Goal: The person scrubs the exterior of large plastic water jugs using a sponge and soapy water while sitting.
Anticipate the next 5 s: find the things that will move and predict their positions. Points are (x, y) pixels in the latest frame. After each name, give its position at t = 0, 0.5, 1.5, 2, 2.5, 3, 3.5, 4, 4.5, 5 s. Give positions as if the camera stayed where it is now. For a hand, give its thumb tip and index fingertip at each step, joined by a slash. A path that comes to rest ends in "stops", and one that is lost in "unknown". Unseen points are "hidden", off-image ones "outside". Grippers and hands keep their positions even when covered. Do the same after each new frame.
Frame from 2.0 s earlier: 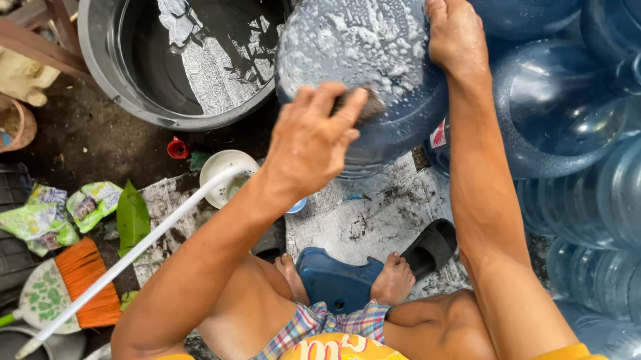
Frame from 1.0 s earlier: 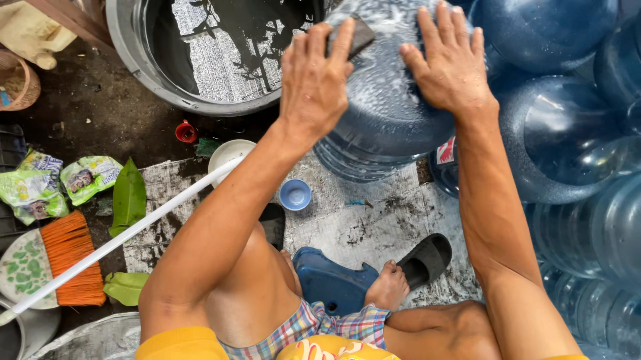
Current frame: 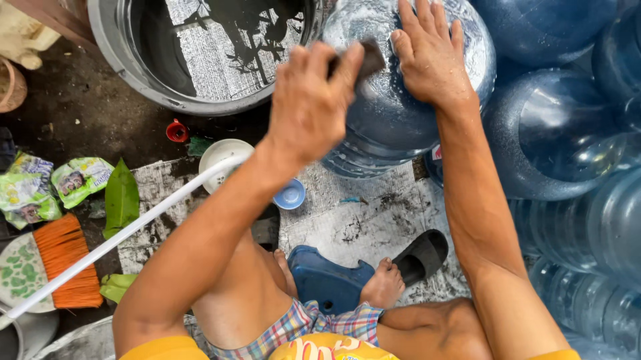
large blue plastic water jug: (401, 80) (417, 85) (422, 75) (418, 77) (421, 79) (413, 81) (408, 79) (407, 80) (401, 82) (393, 79)
dark scrub brush with white bristles: (358, 64) (377, 57) (395, 83) (376, 63) (382, 91) (340, 50) (356, 78) (351, 64) (351, 78) (378, 109)
left hand: (346, 78)/(357, 47) (374, 78)/(393, 35) (382, 99)/(396, 72) (390, 93)/(374, 41) (394, 119)/(368, 60) (349, 57)/(321, 15) (363, 112)/(349, 48) (327, 94)/(362, 42) (330, 92)/(379, 58) (357, 136)/(392, 96)
right hand: (398, 35)/outside (435, 32)/outside (431, 16)/outside (429, 16)/outside (427, 17)/outside (395, 32)/outside (378, 35)/outside (383, 31)/outside (373, 42)/(361, 8) (380, 49)/(364, 11)

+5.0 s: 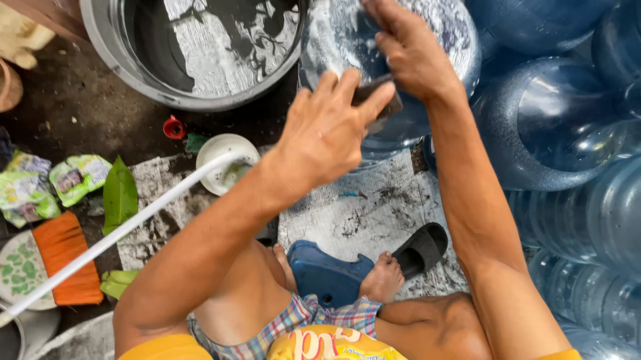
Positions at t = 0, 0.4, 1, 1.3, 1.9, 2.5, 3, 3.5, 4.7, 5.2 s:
large blue plastic water jug: (389, 70) (382, 79) (388, 74) (377, 71) (382, 72) (388, 78) (388, 81) (392, 85) (386, 95) (409, 91)
dark scrub brush with white bristles: (374, 100) (330, 52) (329, 43) (329, 52) (323, 50) (315, 123) (301, 115) (312, 116) (313, 20) (314, 42)
left hand: (352, 128)/(388, 86) (330, 97)/(350, 63) (316, 75)/(336, 15) (323, 86)/(334, 25) (331, 80)/(316, 22) (328, 136)/(291, 94) (311, 121)/(282, 89) (332, 121)/(293, 83) (340, 27)/outside (356, 50)/(299, 33)
right hand: (375, 39)/outside (386, 36)/(393, 26) (374, 34)/outside (368, 40)/(346, 4) (365, 47)/outside (354, 77)/(365, 22) (339, 95)/(345, 39) (349, 94)/(355, 39) (402, 68)/(421, 45) (477, 76)/(486, 75)

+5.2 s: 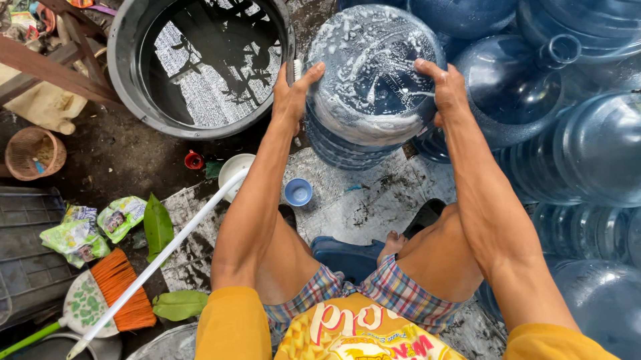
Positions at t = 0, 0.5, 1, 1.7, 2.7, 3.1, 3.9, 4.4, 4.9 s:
large blue plastic water jug: (371, 86) (378, 80) (380, 77) (364, 83) (353, 82) (347, 83) (339, 93) stops
dark scrub brush with white bristles: (293, 66) (306, 63) (317, 80) (361, 99) (302, 46) (305, 43) (317, 63) (307, 47) (364, 93)
left hand: (323, 65)/(282, 62) (310, 57)/(300, 35) (320, 72)/(295, 57) (366, 102)/(387, 82) (310, 49)/(319, 45) (313, 49)/(319, 40) (313, 66)/(334, 66) (315, 66)/(323, 45) (377, 110)/(380, 95)
right hand: (416, 64)/(429, 62) (422, 53)/(458, 61) (423, 53)/(459, 60) (407, 56)/(415, 46) (387, 49)/(399, 39) (380, 48)/(392, 38) (376, 55)/(385, 41) (375, 54)/(382, 41) (380, 52)/(386, 40)

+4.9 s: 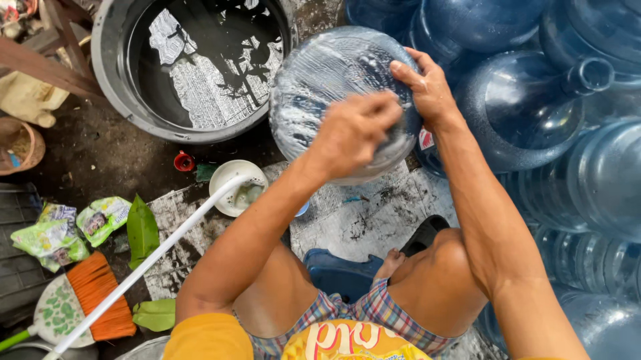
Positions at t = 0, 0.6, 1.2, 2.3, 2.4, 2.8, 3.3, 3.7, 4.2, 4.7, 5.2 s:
large blue plastic water jug: (345, 104) (345, 116) (341, 115) (362, 98) (361, 100) (350, 97) (352, 96) (356, 96) (358, 93) (355, 95) (353, 96)
dark scrub brush with white bristles: (377, 114) (358, 66) (385, 105) (356, 94) (412, 138) (399, 105) (336, 70) (339, 69) (321, 54) (372, 104) (387, 94)
left hand: (390, 134)/(395, 119) (356, 72)/(378, 67) (390, 126)/(408, 97) (344, 111)/(384, 87) (403, 154)/(429, 136) (397, 130)/(417, 99) (332, 76)/(362, 63) (325, 78)/(361, 64) (308, 89)/(328, 41) (365, 131)/(401, 103) (380, 115)/(414, 98)
right hand: (395, 66)/(400, 51) (399, 63)/(393, 55) (391, 64)/(387, 55) (425, 55)/(422, 47) (424, 56)/(419, 49) (411, 56)/(412, 46) (417, 54)/(415, 48) (424, 53)/(422, 48) (422, 53)/(423, 45) (420, 51)/(416, 45) (417, 53)/(415, 45)

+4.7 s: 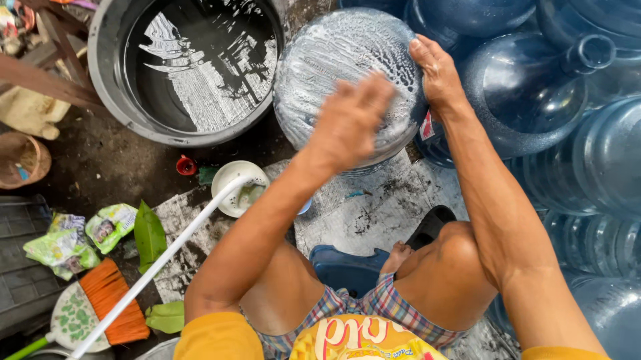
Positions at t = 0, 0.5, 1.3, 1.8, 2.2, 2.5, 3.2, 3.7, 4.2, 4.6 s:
dark scrub brush with white bristles: (367, 98) (382, 88) (372, 87) (326, 48) (336, 53) (403, 93) (373, 88) (394, 106) (338, 89) (359, 95)
left hand: (361, 126)/(396, 95) (375, 109)/(409, 90) (362, 90)/(401, 87) (317, 60)/(348, 44) (341, 43)/(364, 39) (398, 114)/(420, 86) (379, 113)/(398, 88) (395, 131)/(404, 92) (321, 110)/(357, 96) (349, 130)/(373, 109)
right hand: (413, 42)/(410, 36) (411, 45)/(409, 36) (420, 48)/(416, 37) (424, 49)/(419, 39) (418, 51)/(414, 40) (414, 48)/(409, 37) stops

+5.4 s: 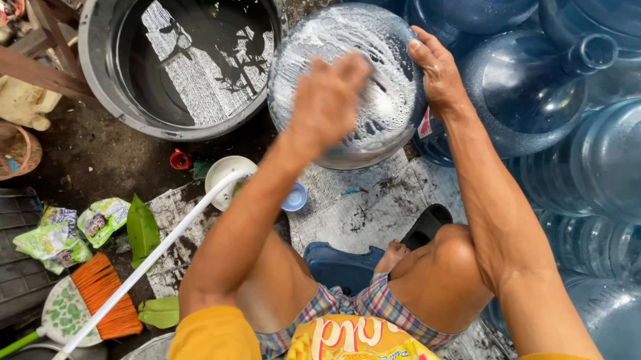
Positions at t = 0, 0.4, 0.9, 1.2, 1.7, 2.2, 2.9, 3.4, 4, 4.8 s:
large blue plastic water jug: (347, 86) (344, 89) (356, 89) (351, 89) (358, 89) (363, 92) (352, 88) (343, 86) (339, 85) (369, 90)
dark scrub brush with white bristles: (348, 74) (364, 66) (367, 56) (381, 48) (417, 29) (424, 42) (433, 46) (418, 44) (411, 48) (445, 38)
left hand: (331, 90)/(363, 78) (376, 83)/(390, 59) (382, 87)/(339, 11) (384, 99)/(366, 38) (395, 100)/(376, 49) (401, 102)/(382, 49) (390, 87)/(362, 38) (382, 76)/(347, 34) (375, 70)/(341, 33) (330, 57)/(293, 50)
right hand: (412, 43)/(410, 27) (406, 44)/(404, 27) (372, 52)/(389, 18) (383, 53)/(397, 2) (405, 51)/(417, 4) (416, 64)/(422, 14) (439, 44)/(427, 55) (408, 62)/(422, 18) (399, 65)/(417, 23) (448, 46)/(461, 20)

